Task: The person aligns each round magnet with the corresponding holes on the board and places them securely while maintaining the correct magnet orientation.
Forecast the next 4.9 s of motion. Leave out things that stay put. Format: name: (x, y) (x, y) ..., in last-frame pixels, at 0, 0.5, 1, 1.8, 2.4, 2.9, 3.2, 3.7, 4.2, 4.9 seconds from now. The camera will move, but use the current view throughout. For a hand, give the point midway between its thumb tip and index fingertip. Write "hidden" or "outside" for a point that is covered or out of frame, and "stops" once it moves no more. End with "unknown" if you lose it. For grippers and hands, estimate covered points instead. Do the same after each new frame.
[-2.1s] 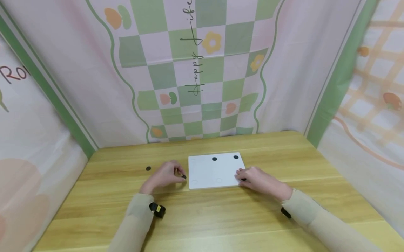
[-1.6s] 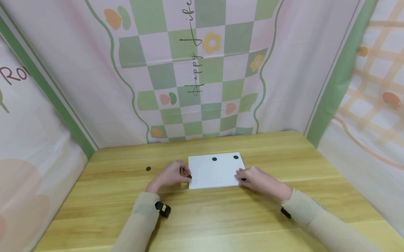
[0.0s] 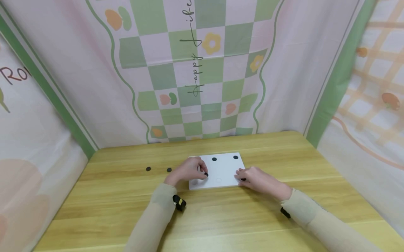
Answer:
round black magnet: (206, 174) (210, 175) (214, 176) (218, 177) stops
left hand: (215, 175) (218, 176) (222, 177) (227, 179) stops

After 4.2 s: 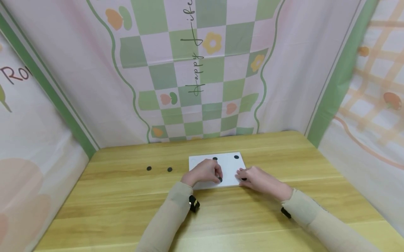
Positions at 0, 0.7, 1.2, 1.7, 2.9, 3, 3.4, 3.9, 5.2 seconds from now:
left hand: (229, 180) (226, 180) (218, 176) (209, 173) (191, 169) (190, 168) (185, 168) (181, 167) (179, 169)

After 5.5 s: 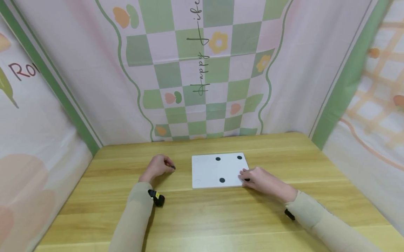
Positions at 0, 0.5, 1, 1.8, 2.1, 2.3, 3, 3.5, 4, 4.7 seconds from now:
round black magnet: (173, 167) (173, 167) (174, 167) (176, 167) (177, 168) (178, 169) (181, 170) (185, 171) (187, 172) (191, 174)
left hand: (182, 168) (182, 168) (183, 168) (185, 169) (186, 170) (187, 170) (190, 172) (194, 173) (196, 174) (200, 176)

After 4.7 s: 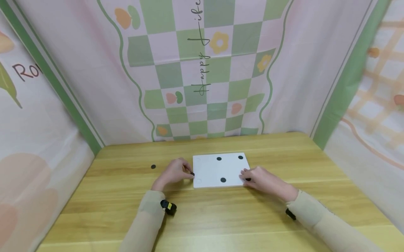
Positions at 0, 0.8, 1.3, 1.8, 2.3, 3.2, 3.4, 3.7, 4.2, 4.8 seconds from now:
round black magnet: (193, 174) (196, 176) (198, 178) (199, 179) stops
left hand: (202, 175) (205, 177) (207, 179) stops

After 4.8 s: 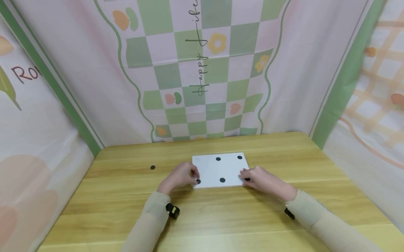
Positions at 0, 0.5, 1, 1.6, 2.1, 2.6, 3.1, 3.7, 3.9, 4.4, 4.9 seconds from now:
left hand: (206, 181) (201, 177) (193, 171) (183, 168) (176, 167) (171, 167) (167, 166) (162, 166) stops

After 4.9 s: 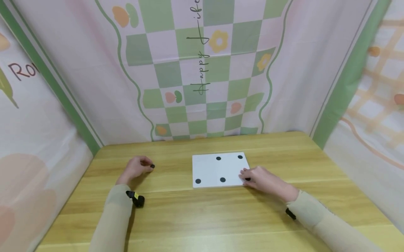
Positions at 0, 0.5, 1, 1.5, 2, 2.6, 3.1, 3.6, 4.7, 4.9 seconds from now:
round black magnet: (152, 166) (152, 166) (153, 166) (153, 166) (153, 165) (155, 165) (159, 164) (164, 162) (173, 161) (174, 161)
left hand: (161, 166) (161, 166) (161, 166) (162, 166) (162, 166) (163, 166) (167, 164) (172, 163) (182, 162) (183, 161)

